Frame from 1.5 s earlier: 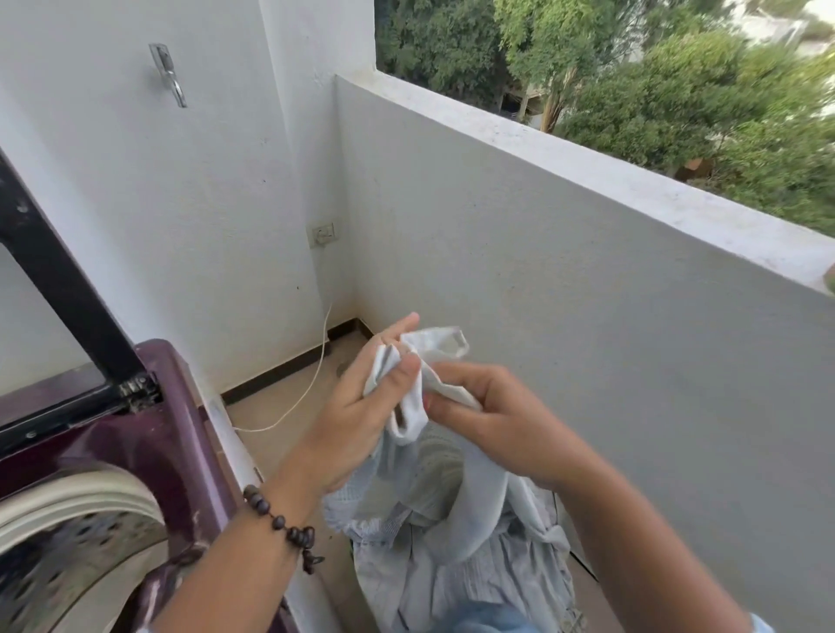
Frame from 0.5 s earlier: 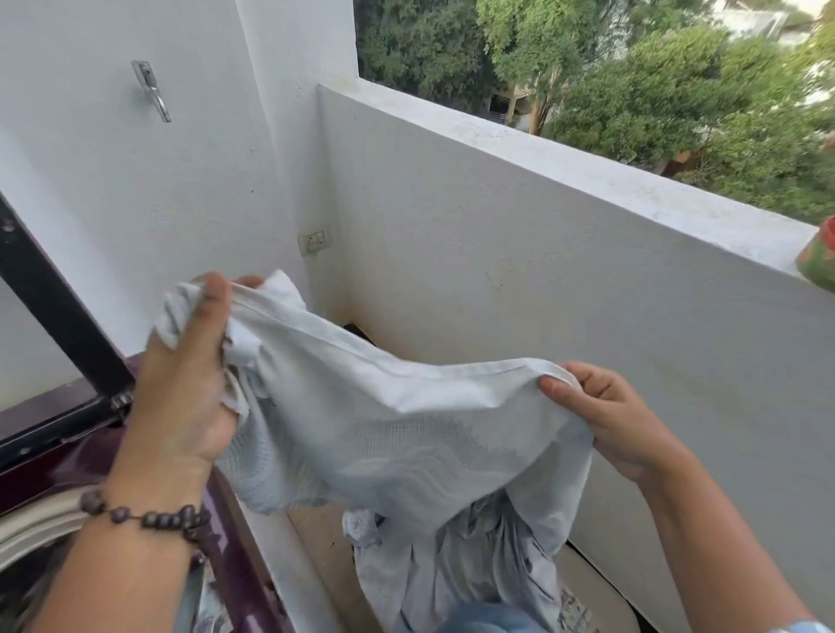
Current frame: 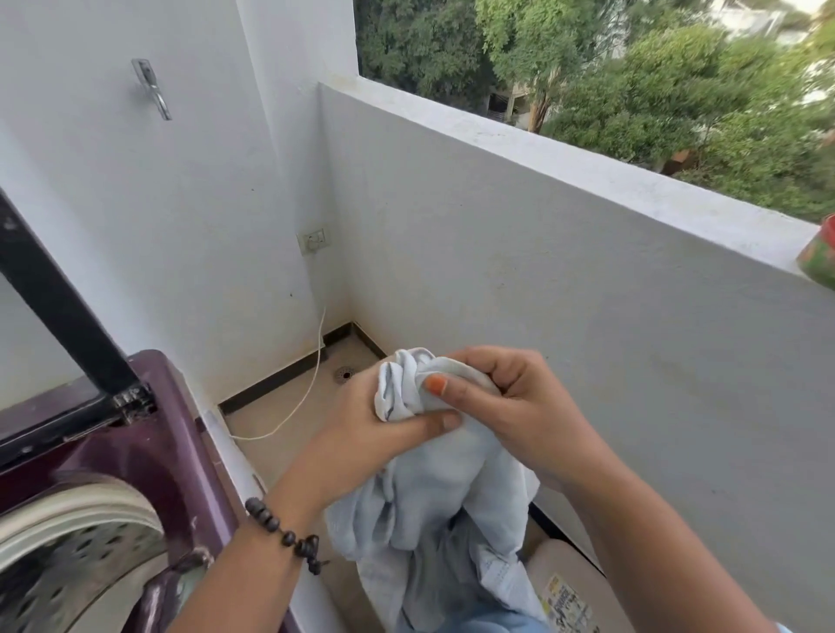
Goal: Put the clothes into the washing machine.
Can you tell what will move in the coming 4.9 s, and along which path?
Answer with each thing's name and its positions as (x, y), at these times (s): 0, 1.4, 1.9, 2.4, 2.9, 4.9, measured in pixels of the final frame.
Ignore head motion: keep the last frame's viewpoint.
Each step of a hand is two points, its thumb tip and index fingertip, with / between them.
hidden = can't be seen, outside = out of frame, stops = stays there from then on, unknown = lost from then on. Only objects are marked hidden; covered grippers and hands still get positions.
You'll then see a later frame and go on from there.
light grey patterned bedsheet: (437, 496) (426, 477) (325, 440) (349, 473) (401, 485) (326, 449)
left hand: (462, 415)/(450, 366) (447, 392)/(430, 348) unknown
right hand: (429, 380)/(418, 389) (401, 331)/(401, 346) (451, 568)/(453, 519) (486, 402)/(485, 413) (510, 287)/(480, 304) (478, 402)/(486, 437)

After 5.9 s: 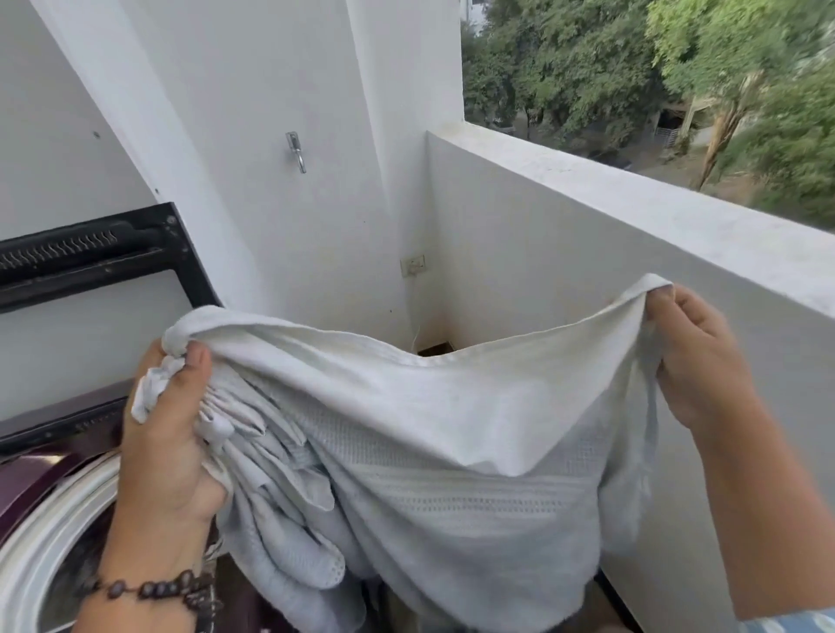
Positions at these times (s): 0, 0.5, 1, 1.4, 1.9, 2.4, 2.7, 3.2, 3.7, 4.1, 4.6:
light grey patterned bedsheet: (417, 450) (371, 502) (482, 505) (514, 529) (389, 454) (433, 479) (477, 489) (456, 422) (486, 490) (497, 518) (459, 449)
left hand: (214, 347)/(228, 322) (169, 342)/(199, 373) (496, 438)/(453, 352) (504, 440)/(498, 368) unknown
right hand: (647, 282)/(624, 304) (482, 520)/(452, 498) (467, 374)/(452, 396) (454, 404)/(481, 376) (593, 388)/(584, 386) (551, 340)/(531, 333) (454, 345)/(444, 325) (400, 516)/(453, 344) (486, 420)/(469, 393) (468, 447)/(455, 364) (464, 470)/(475, 344)

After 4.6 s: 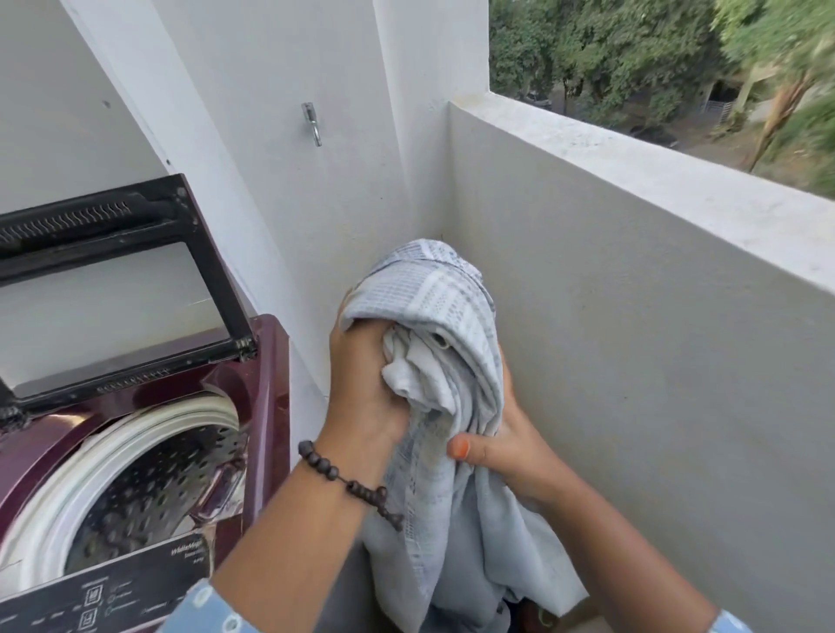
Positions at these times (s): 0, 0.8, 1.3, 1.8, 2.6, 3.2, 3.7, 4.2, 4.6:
light grey patterned bedsheet: (437, 431) (480, 511) (464, 431) (450, 305) (410, 403) (382, 471) (349, 460) (303, 419) (295, 389)
left hand: (401, 299)/(406, 288) (481, 482)/(469, 296) (456, 344)/(420, 261) (378, 235)/(334, 119) unknown
right hand: (433, 451)/(465, 327) (452, 431)/(421, 366) (484, 468)/(498, 332) (500, 336)/(500, 331) unknown

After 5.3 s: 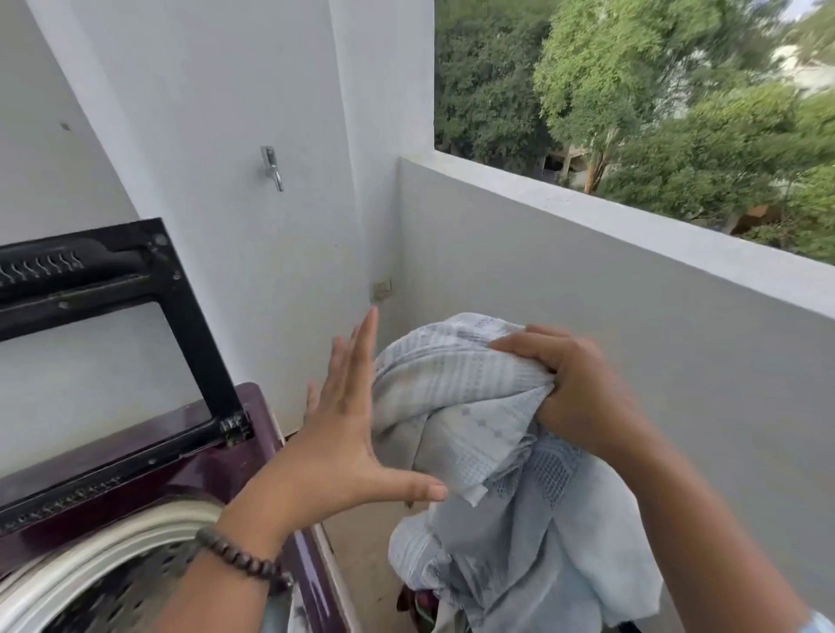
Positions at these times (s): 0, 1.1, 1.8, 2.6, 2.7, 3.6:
light grey patterned bedsheet: (496, 457) (479, 438) (418, 422) (498, 490) (494, 501) (435, 481)
left hand: (454, 499)/(371, 310) (375, 350)/(343, 393) (310, 342)/(333, 323) (459, 545)/(364, 387) (485, 548)/(408, 368) (397, 425)/(370, 383)
right hand: (509, 393)/(478, 352) (577, 359)/(563, 335) (477, 468)/(460, 380) (514, 434)/(490, 374) (488, 457)/(462, 400) (488, 560)/(485, 430)

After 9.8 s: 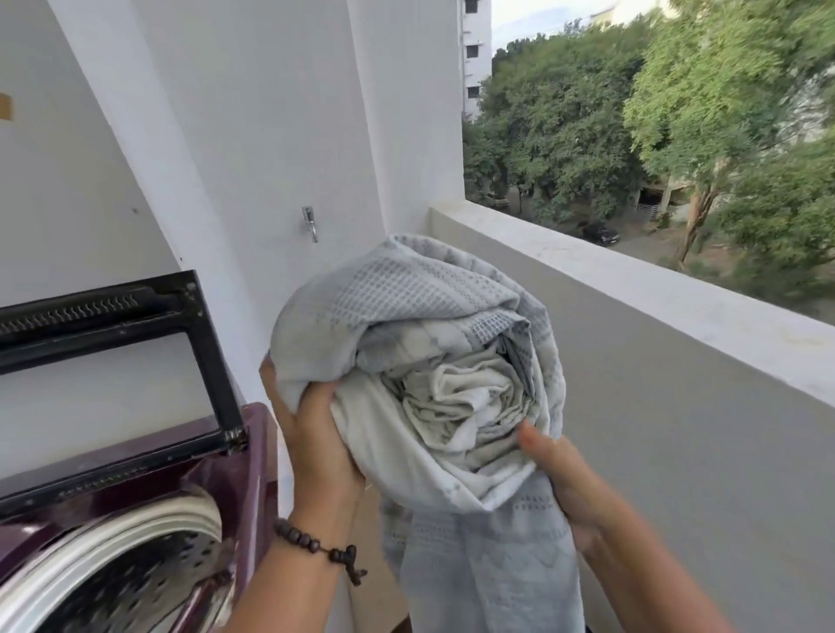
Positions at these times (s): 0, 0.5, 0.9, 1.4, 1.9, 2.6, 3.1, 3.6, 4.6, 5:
light grey patterned bedsheet: (437, 398) (478, 489) (486, 519) (444, 460) (495, 463) (498, 496) (456, 454) (504, 452) (458, 517) (441, 541)
left hand: (338, 354)/(317, 335) (467, 559)/(356, 379) (457, 454)/(429, 408) (330, 370)/(311, 361) (424, 508)/(340, 413) (431, 439)/(411, 387) (385, 401)/(351, 381) (381, 405)/(346, 350) unknown
right hand: (510, 439)/(465, 408) (485, 459)/(475, 386) (484, 495)/(482, 377) (557, 535)/(506, 411) (533, 412)/(528, 357) (534, 476)/(486, 362) (509, 445)/(495, 415) (538, 372)/(511, 342) unknown

